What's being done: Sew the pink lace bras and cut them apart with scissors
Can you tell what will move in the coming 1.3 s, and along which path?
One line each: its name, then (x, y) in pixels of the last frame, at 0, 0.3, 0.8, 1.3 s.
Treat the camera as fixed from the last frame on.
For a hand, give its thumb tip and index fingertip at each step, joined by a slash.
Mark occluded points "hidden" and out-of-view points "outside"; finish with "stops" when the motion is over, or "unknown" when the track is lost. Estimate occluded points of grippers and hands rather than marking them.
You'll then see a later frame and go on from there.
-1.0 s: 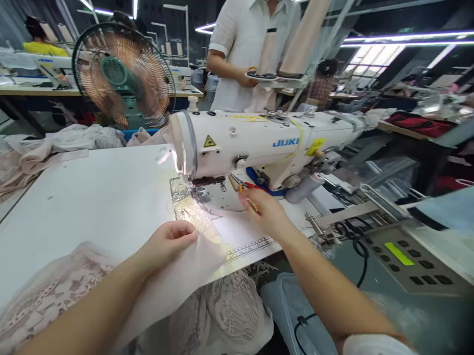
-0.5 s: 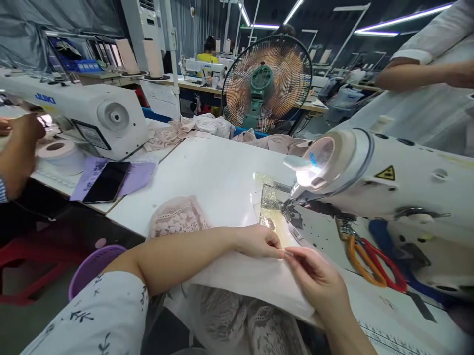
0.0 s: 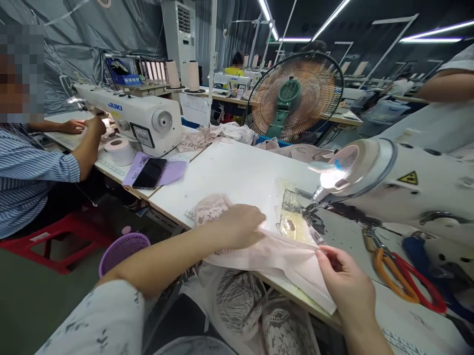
pink lace bra: (248, 253) (246, 244) stops
left hand: (259, 235)/(258, 228) (153, 189)/(155, 188) unknown

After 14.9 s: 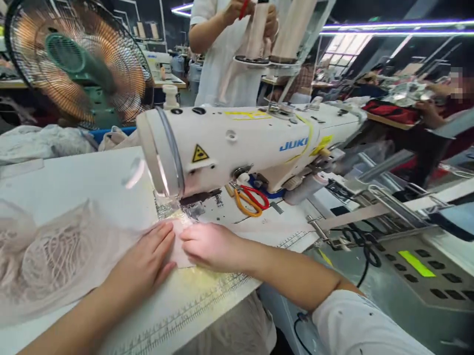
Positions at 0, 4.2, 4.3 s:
pink lace bra: (67, 258) (190, 221) (115, 222)
left hand: (174, 260)/(175, 232) (183, 241)/(187, 225) (185, 243)/(187, 224)
right hand: (187, 255)/(191, 253) (193, 257)/(199, 255) (196, 254)/(207, 252)

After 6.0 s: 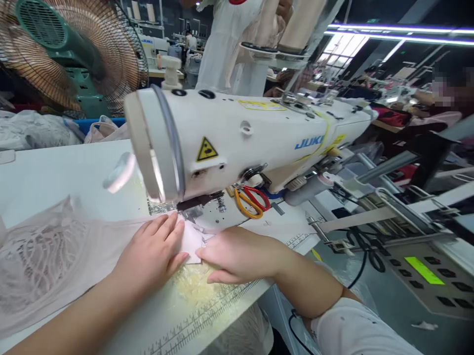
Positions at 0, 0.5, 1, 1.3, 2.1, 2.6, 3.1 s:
pink lace bra: (52, 261) (75, 253) (96, 246) (39, 266) (38, 254) (42, 247) (35, 250)

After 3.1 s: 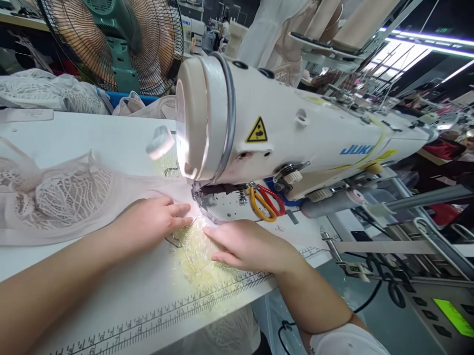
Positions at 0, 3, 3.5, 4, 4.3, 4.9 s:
pink lace bra: (70, 197) (15, 247) (32, 210) (65, 219) (58, 243) (58, 240)
right hand: (214, 258)/(219, 247) (182, 245)/(184, 241) (165, 251)/(168, 228) (192, 239)/(182, 224) (195, 248)/(191, 243) (204, 271)/(204, 260)

